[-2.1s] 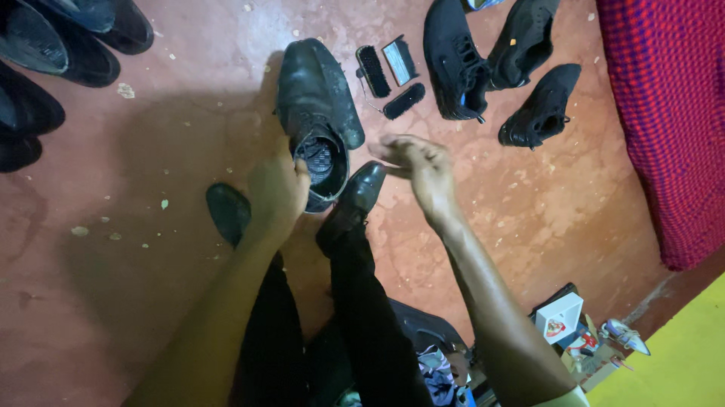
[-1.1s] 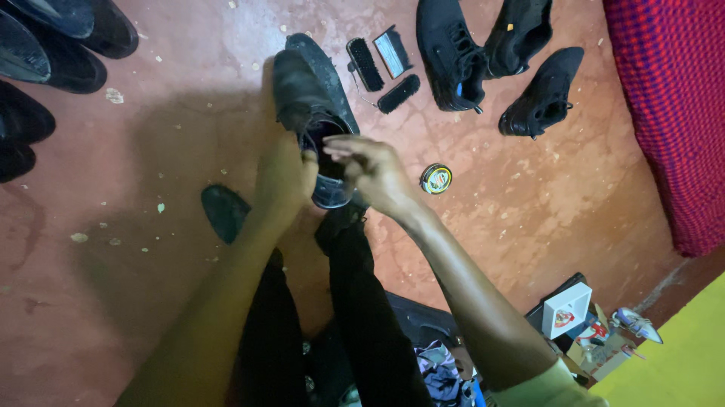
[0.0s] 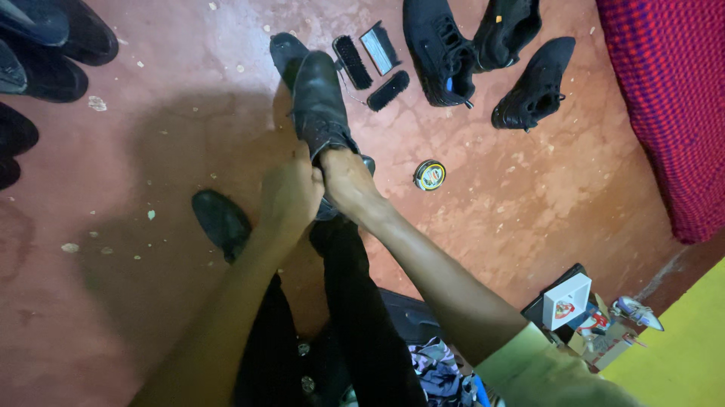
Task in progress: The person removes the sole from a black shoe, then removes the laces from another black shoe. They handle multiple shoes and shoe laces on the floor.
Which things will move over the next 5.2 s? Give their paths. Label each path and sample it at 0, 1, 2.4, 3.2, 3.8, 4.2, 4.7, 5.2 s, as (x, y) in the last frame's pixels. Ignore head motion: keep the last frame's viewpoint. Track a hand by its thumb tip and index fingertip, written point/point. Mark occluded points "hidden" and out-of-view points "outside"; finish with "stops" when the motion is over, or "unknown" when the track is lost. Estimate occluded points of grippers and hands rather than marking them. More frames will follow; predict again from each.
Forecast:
black leather shoe with patterned lining: (322, 119) (301, 106) (314, 112) (315, 95) (301, 113) stops
bundle of black shoelaces: hidden (420, 130) (350, 201) (372, 140) (328, 147) (341, 156) (337, 165) (388, 162)
left hand: (316, 170)/(305, 157) (297, 149)/(289, 154) (319, 160)/(312, 177) (302, 141)/(293, 151) (280, 156)/(276, 153) (285, 150)/(280, 150) (289, 153)/(280, 163) (293, 155)/(286, 171)
right hand: (318, 171)/(323, 167) (460, 133)/(448, 147) (374, 162)/(359, 187) (359, 149)/(357, 132) (317, 163)/(320, 168) (333, 160)/(324, 152) (342, 176)/(337, 185) (435, 125)/(410, 141)

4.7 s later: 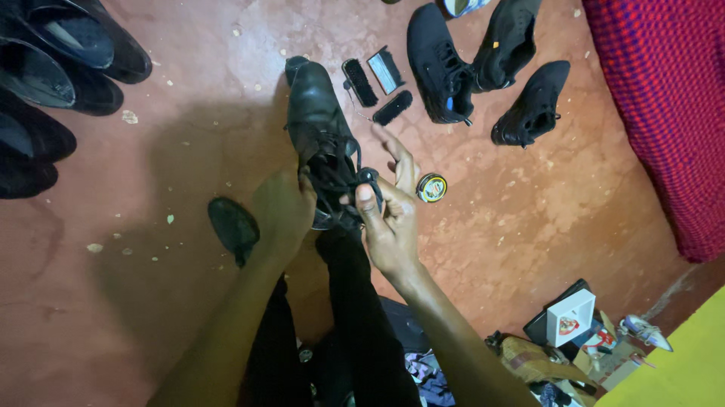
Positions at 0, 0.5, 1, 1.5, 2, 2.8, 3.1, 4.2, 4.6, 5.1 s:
black leather shoe with patterned lining: (318, 133) (320, 135) (317, 136) (320, 138) (357, 124) (364, 94) (355, 106) (379, 135) (387, 141) (386, 142)
bundle of black shoelaces: (353, 184) (398, 180) (445, 157) (488, 159) (425, 187) (391, 169) (375, 170) (485, 184) (499, 188) (498, 185)
left hand: (305, 172)/(296, 180) (308, 174)/(301, 188) (306, 179)/(297, 179) (308, 177)/(302, 182) (346, 158)/(336, 149) (355, 159)/(338, 120) (343, 160)/(332, 125) (358, 172)/(352, 146) (365, 181)/(357, 149) (366, 178)/(357, 151)
right hand: (360, 194)/(352, 202) (440, 148)/(418, 162) (475, 137)/(461, 126) (513, 123)/(491, 126) (437, 153)/(427, 150) (377, 170)/(379, 165) (347, 190)/(362, 178) (485, 177)/(486, 166) (494, 183)/(497, 169) (504, 179)/(498, 165)

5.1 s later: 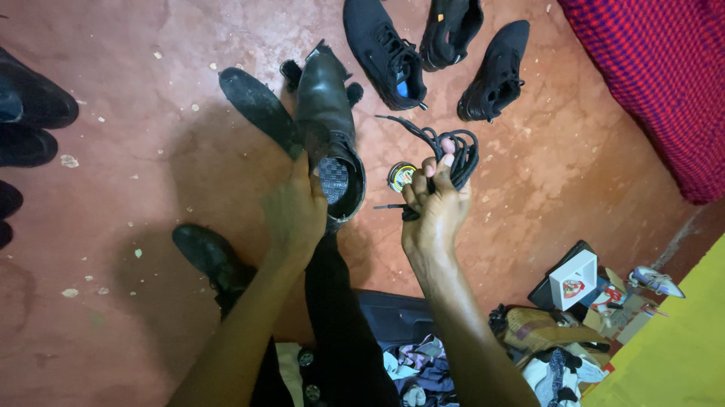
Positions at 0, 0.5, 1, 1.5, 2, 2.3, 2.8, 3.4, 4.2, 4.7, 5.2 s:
black leather shoe with patterned lining: (328, 136) (318, 135) (321, 156) (319, 124) (315, 126) (308, 120) (309, 145) (282, 163) (279, 152) (295, 147) (331, 107)
bundle of black shoelaces: (447, 162) (431, 154) (407, 165) hidden hidden hidden hidden hidden (386, 150) (468, 105) (440, 117)
left hand: (315, 178)/(301, 151) (313, 175)/(298, 150) (312, 165)/(307, 168) (324, 186)/(309, 155) (324, 198)/(306, 159) (316, 192)/(300, 158) (318, 215)/(306, 179) (298, 210)/(280, 186) (287, 193)/(267, 167) (299, 191)/(281, 167) (327, 160)/(308, 134)
right hand: (451, 155)/(446, 140) (456, 145)/(422, 153) (427, 148)/(392, 148) (336, 190)/(347, 193) (334, 192)/(333, 184) (321, 194)/(324, 188) (324, 205)/(326, 198) (304, 205)/(307, 201) (385, 147)/(374, 137) (478, 104)/(467, 92) (448, 106)/(445, 104)

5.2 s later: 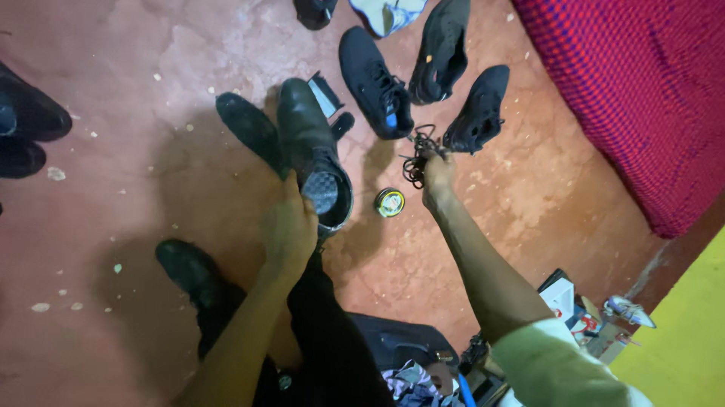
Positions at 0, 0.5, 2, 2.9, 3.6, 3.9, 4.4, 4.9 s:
black leather shoe with patterned lining: (313, 153) (321, 136) outside outside outside stops
bundle of black shoelaces: (421, 156) (381, 141) stops
left hand: (307, 199)/(291, 173) (319, 193)/(306, 163) outside outside (111, 142)/(114, 114) (179, 153)/(183, 132) (294, 118)/(272, 90) (427, 80)/(417, 48)
right hand: (427, 149)/(425, 147) (399, 161)/(399, 156) (145, 45)/(130, 43) (95, 5)/outside (233, 114)/(226, 124) (260, 129)/(251, 126) (294, 90)/(282, 104) (436, 62)/(425, 62)

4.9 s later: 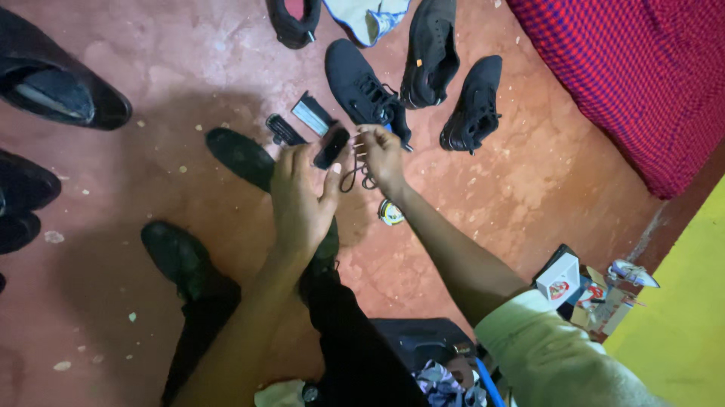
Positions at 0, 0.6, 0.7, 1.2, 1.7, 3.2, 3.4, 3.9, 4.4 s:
polished black shoe with blue lining: hidden outside outside outside (363, 18) (332, 123) (305, 132) (163, 135) outside
left hand: (337, 172)/(319, 145) (383, 46)/(370, 14) (381, 49)/(368, 16) (368, 54)/(361, 39) (384, 86)/(339, 64) (316, 180)/(302, 144) (293, 188)/(289, 165) (181, 187)/(170, 165) (69, 211)/(23, 184)
right hand: (367, 130)/(357, 131) outside outside outside (384, 119)/(382, 122) (370, 191)/(374, 165) (341, 195)/(342, 165) (231, 199)/(241, 164) (120, 217)/(141, 181)

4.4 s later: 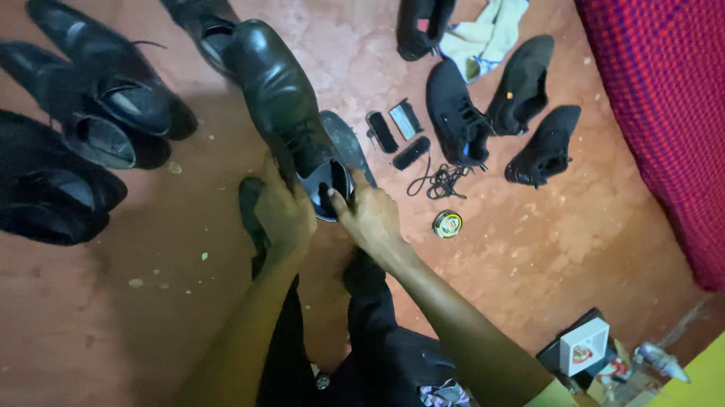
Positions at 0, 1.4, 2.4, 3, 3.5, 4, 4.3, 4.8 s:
black leather shoe with patterned lining: (204, 28) (233, 1) (219, 4) outside (151, 12) stops
polished black shoe with blue lining: (289, 119) (145, 42) (159, 30) (157, 23) (123, 49) stops
pair of matte black shoes: (51, 187) (51, 187) (51, 187) (51, 187) (51, 187) (51, 187) outside outside
left hand: (295, 177)/(272, 144) (166, 95)/(140, 73) (175, 68)/(144, 51) (186, 69)/(143, 42) (153, 138)/(136, 114) (94, 210)/(75, 216) (46, 213)/(36, 233) (16, 222)/(31, 229)
right hand: (332, 193)/(350, 165) (240, 40)/(256, 59) (252, 27)/(239, 22) (244, 28)/(241, 32) (242, 88)/(245, 73) (129, 148)/(116, 117) (83, 128)/(114, 108) (79, 138)/(96, 131)

